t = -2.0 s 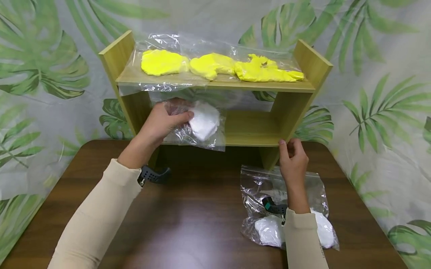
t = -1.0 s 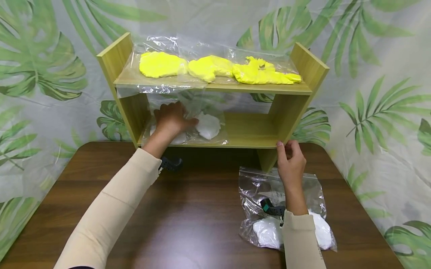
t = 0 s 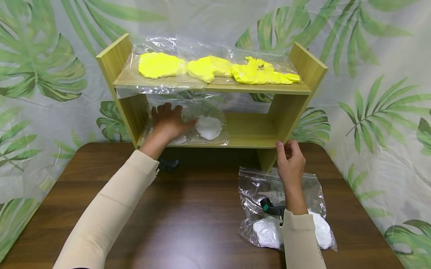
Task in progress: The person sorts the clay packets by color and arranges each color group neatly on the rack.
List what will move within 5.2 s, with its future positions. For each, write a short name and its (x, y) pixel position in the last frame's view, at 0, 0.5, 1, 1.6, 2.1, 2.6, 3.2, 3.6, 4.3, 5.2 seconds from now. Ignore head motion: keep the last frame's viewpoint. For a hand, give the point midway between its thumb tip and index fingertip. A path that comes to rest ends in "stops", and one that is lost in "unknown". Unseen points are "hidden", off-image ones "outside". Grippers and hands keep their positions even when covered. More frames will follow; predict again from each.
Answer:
bag of white clay: (265, 222) (265, 222) (265, 222) (265, 222) (265, 222) (265, 222) (264, 224) (262, 223) (249, 218) (246, 216)
left hand: (192, 117) (191, 120) (199, 139) (215, 163) (227, 191) (243, 211) (248, 225) (242, 222) (231, 209) (237, 213)

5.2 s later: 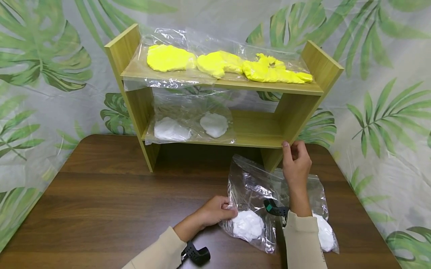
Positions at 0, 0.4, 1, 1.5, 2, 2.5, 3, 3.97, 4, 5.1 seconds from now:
bag of white clay: (249, 215) (246, 209) (245, 209) (241, 200) (236, 190) (245, 201) (253, 214) (248, 147) (248, 144) (235, 121)
left hand: (240, 212) (238, 205) (242, 207) (237, 198) (232, 188) (238, 196) (244, 209) (241, 142) (241, 139) (231, 113)

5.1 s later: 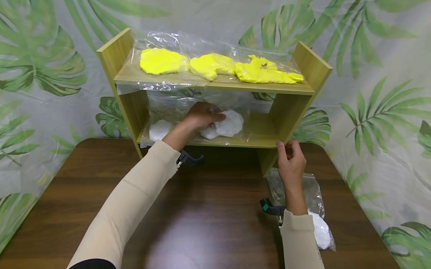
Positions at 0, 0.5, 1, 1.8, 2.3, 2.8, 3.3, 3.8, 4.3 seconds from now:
left hand: (226, 114) (222, 118) (218, 120) (212, 110) (213, 114) (198, 120) (152, 131) (131, 131) (139, 128)

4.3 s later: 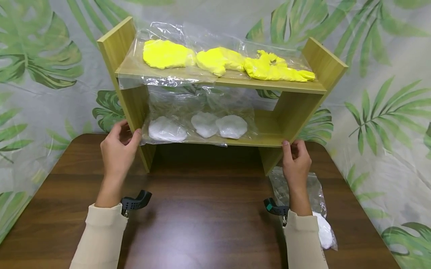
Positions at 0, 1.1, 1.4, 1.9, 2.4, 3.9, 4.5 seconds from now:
bag of white clay: (319, 223) (319, 223) (319, 223) (319, 223) (319, 223) (309, 217) (303, 224)
right hand: (288, 143) (288, 144) (292, 149) (311, 171) (322, 197) (315, 222) (311, 222)

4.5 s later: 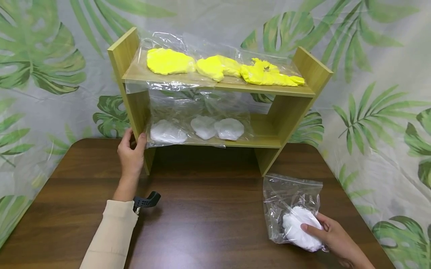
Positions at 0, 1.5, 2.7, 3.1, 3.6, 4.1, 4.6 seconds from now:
bag of white clay: (298, 220) (280, 203) (255, 134) (255, 121) (255, 118) (252, 122) hidden
right hand: (306, 218) (288, 204) (262, 131) (260, 116) (262, 110) (264, 114) unknown

